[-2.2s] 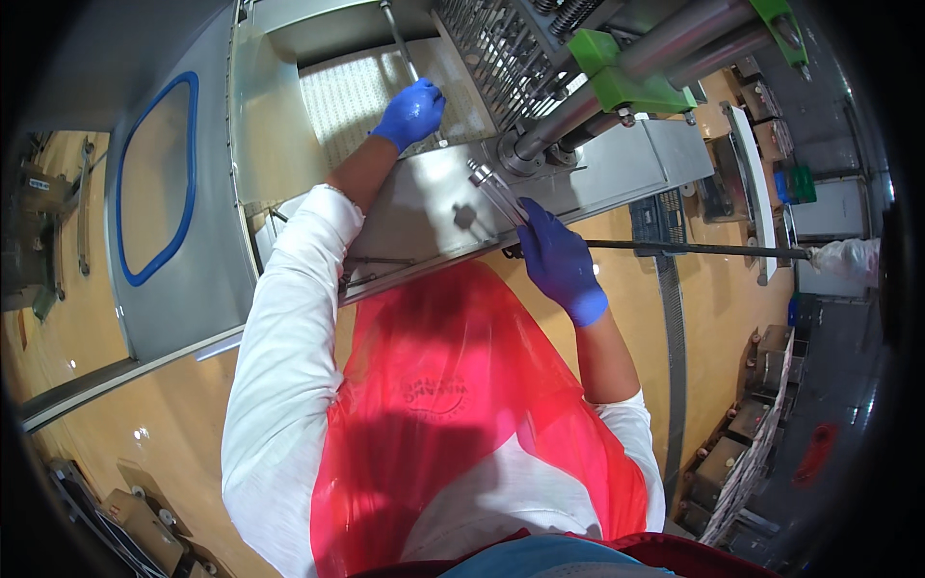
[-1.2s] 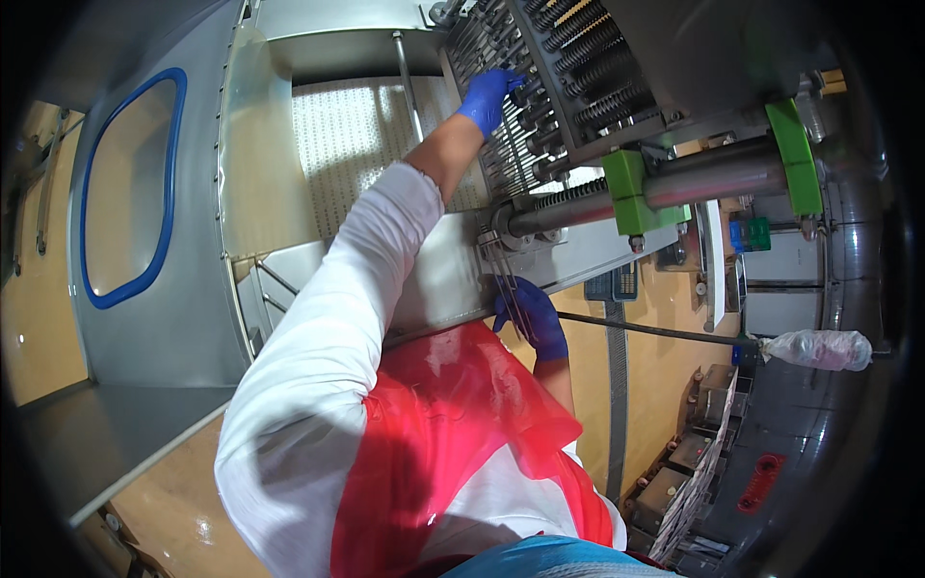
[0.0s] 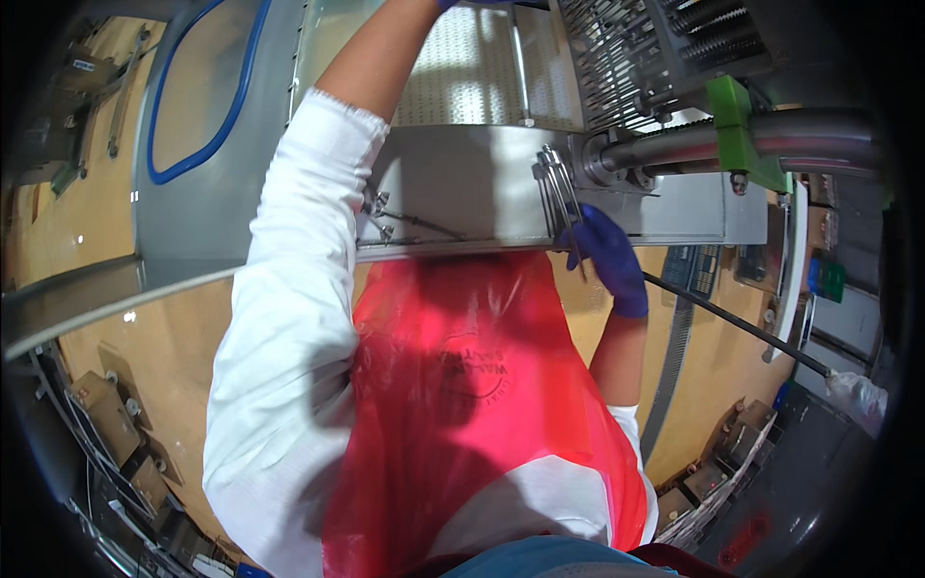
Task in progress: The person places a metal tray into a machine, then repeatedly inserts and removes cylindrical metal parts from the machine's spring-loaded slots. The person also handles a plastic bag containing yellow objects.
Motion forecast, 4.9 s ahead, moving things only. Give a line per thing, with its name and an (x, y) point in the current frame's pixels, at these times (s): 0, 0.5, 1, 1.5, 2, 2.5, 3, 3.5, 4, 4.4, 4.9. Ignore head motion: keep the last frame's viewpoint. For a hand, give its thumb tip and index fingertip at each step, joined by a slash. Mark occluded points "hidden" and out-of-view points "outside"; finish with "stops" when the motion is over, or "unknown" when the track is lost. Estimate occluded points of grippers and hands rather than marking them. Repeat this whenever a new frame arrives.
multi-prong metal needle cluster: (559, 199) (539, 173) (532, 174) (535, 182) stops
left hand: outside (441, 225)/(435, 218) (570, 26)/(569, 27) (618, 30)/(621, 26) (623, 27)/(627, 25) (621, 24)/(629, 28) (620, 22)/(622, 35) (621, 28)/(622, 27) (613, 25)/(613, 23) (624, 23)/(624, 33) (624, 26)/(627, 26)
right hand: (576, 227)/(569, 207) (566, 195)/(567, 175) (561, 198)/(571, 176) (562, 207)/(572, 184) stops

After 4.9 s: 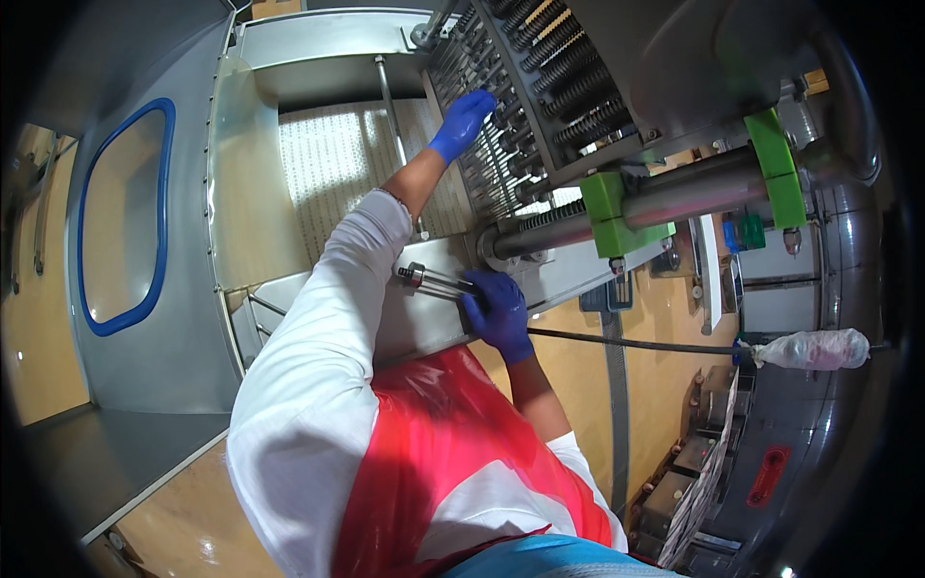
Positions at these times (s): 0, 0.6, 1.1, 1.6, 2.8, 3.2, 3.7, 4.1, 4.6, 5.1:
multi-prong metal needle cluster: (438, 283) (437, 286) (437, 286) (434, 283) hidden (360, 191) stops
single thin metal needle: hidden hidden hidden hidden (484, 325) (567, 394) (548, 404) (523, 372) (399, 400) (511, 415)
left hand: (492, 104)/(496, 101) (489, 103)/(496, 107) (485, 105)/(493, 111) (479, 102)/(482, 104) (512, 303)/(515, 289) (477, 392)/(474, 359) (466, 378)/(453, 361) (529, 386)/(525, 371) (413, 406)/(409, 396) (506, 421)/(504, 418)
right hand: (467, 298)/(469, 277) (466, 298)/(469, 278) (466, 300)/(470, 277) (465, 298)/(469, 274) (481, 347)/(488, 321) (572, 400)/(570, 393) (547, 416)/(541, 417) (523, 385)/(511, 386) (447, 401)/(440, 384) (524, 425)/(518, 412)

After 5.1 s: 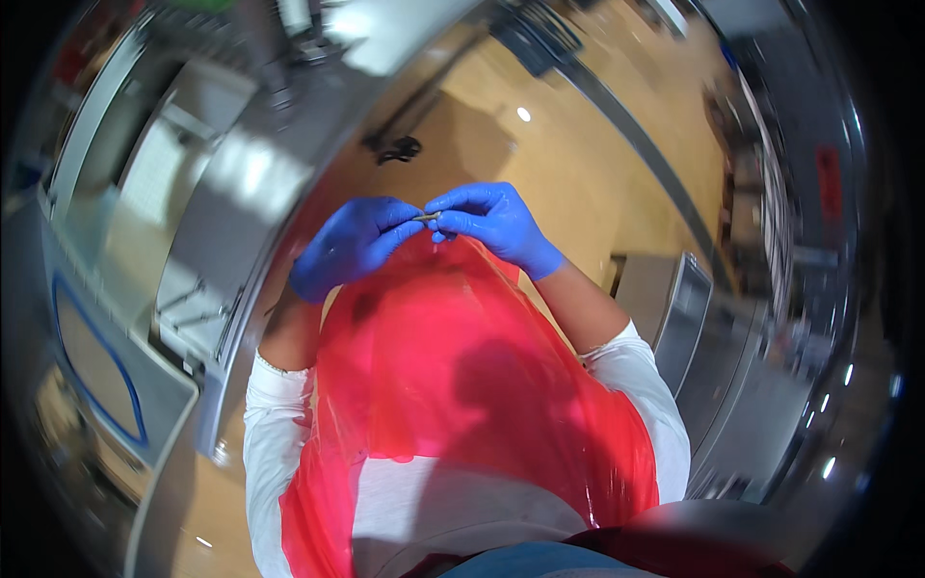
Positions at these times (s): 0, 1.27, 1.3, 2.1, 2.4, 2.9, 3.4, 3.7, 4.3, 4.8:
multi-prong metal needle cluster: (181, 157) (181, 157) (181, 157) (181, 157) (148, 144) (92, 121) (122, 69) (135, 59) (183, 35) (199, 21)
single thin metal needle: (421, 218) (277, 236) (242, 245) hidden hidden hidden hidden hidden hidden hidden
left hand: (417, 228)/(420, 226) (282, 249)/(278, 233) (257, 255)/(252, 240) (133, 148)/(128, 157) (165, 150)/(160, 156) (123, 132)/(120, 134) (143, 50)/(141, 43) (151, 25)/(150, 28) (201, 23)/(184, 15) (215, 19)/(200, 9)
right hand: (444, 220)/(430, 209) (576, 272)/(573, 254) (574, 269)/(571, 252) (520, 217)/(522, 212) (519, 245)/(521, 238) (477, 174)/(477, 166) (465, 164)/(459, 160) (401, 109)/(395, 105) (343, 102)/(338, 85) (342, 102)/(339, 80)

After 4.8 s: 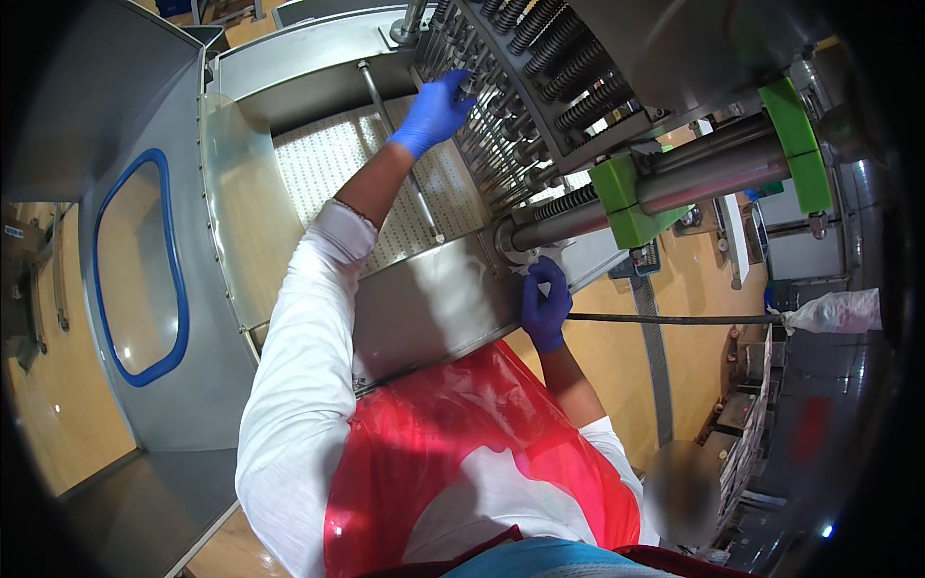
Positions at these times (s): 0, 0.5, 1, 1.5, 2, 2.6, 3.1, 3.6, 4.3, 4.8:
left hand: (474, 101)/(466, 74) (477, 119)/(464, 113) (483, 103)/(471, 88) (486, 102)/(474, 86) (489, 104)/(479, 100) (494, 103)/(485, 98) (494, 109)/(489, 97) (486, 110)/(480, 103) (486, 106)/(474, 99) (404, 108)/(393, 102)
right hand: (532, 277)/(542, 260) (528, 276)/(539, 260) (531, 275)/(536, 263) (529, 274)/(538, 256) (527, 274)/(537, 256) (525, 277)/(537, 260) (525, 277)/(537, 260) (522, 277)/(535, 256) (519, 272)/(532, 253) (452, 309)/(454, 299)

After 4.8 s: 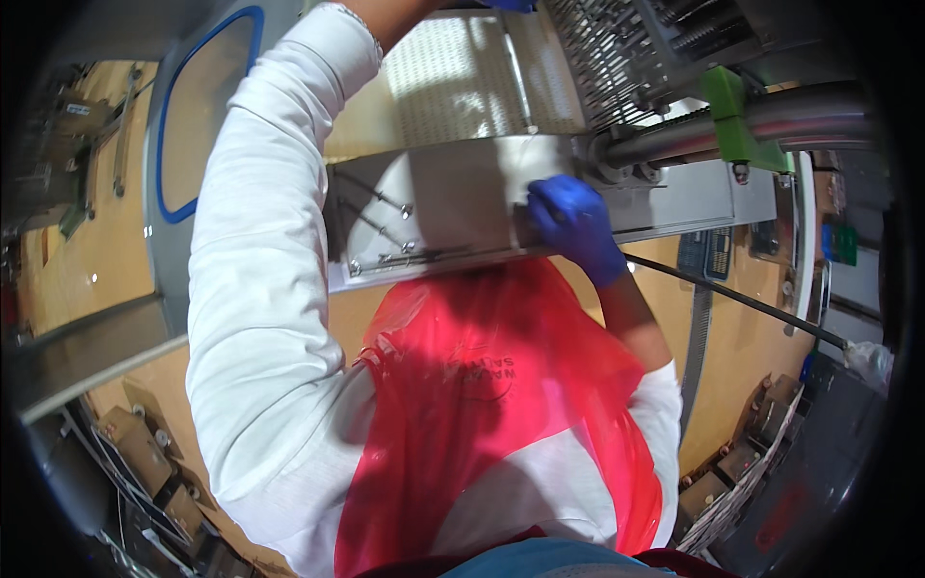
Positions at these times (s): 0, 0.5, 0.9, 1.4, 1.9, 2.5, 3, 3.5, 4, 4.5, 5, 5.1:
slim metal rod tool: (523, 204) (444, 155) outside (602, 12) (604, 32) (587, 156) (591, 147) (592, 148) (596, 149) (598, 84) (584, 60) (576, 58)
left hand: (527, 5)/outside outside (597, 34)/(598, 23) (595, 36)/(597, 27) (585, 48)/(587, 42) (602, 22)/(591, 18) (598, 1)/outside (598, 18)/outside (611, 25)/(599, 0) (603, 50)/(591, 41) (613, 37)/(596, 28) (612, 36)/(596, 28)
right hand: (531, 203)/(536, 193) (481, 161)/(483, 153) (622, 11)/(624, 3) (626, 21)/(621, 26) (621, 36)/(630, 33) (587, 184)/(588, 162) (592, 180)/(592, 162) (594, 182)/(595, 164) (595, 182)/(597, 165) (601, 113)/(596, 102) (571, 77)/(563, 68) (571, 74)/(562, 67)

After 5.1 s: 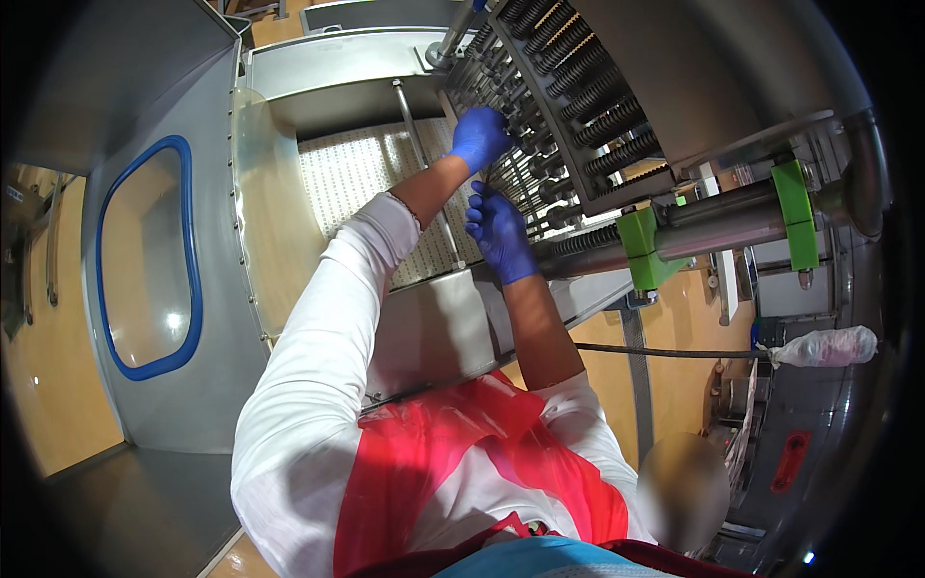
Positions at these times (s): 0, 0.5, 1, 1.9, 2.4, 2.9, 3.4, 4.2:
slim metal rod tool: (487, 176) (506, 309) (514, 320) (509, 316) hidden hidden hidden hidden
left hand: (518, 140)/(501, 133) (515, 139)/(506, 137) (522, 133)/(513, 125) (501, 134)/(492, 131) (477, 131)/(471, 114) (472, 140)/(468, 124) (462, 139)/(458, 124) (503, 134)/(493, 118)
right hand: (484, 194)/(475, 187) (507, 313)/(510, 307) (504, 322)/(515, 311) (503, 319)/(513, 316) (835, 149)/(832, 133) outside outside (765, 56)/(754, 45)

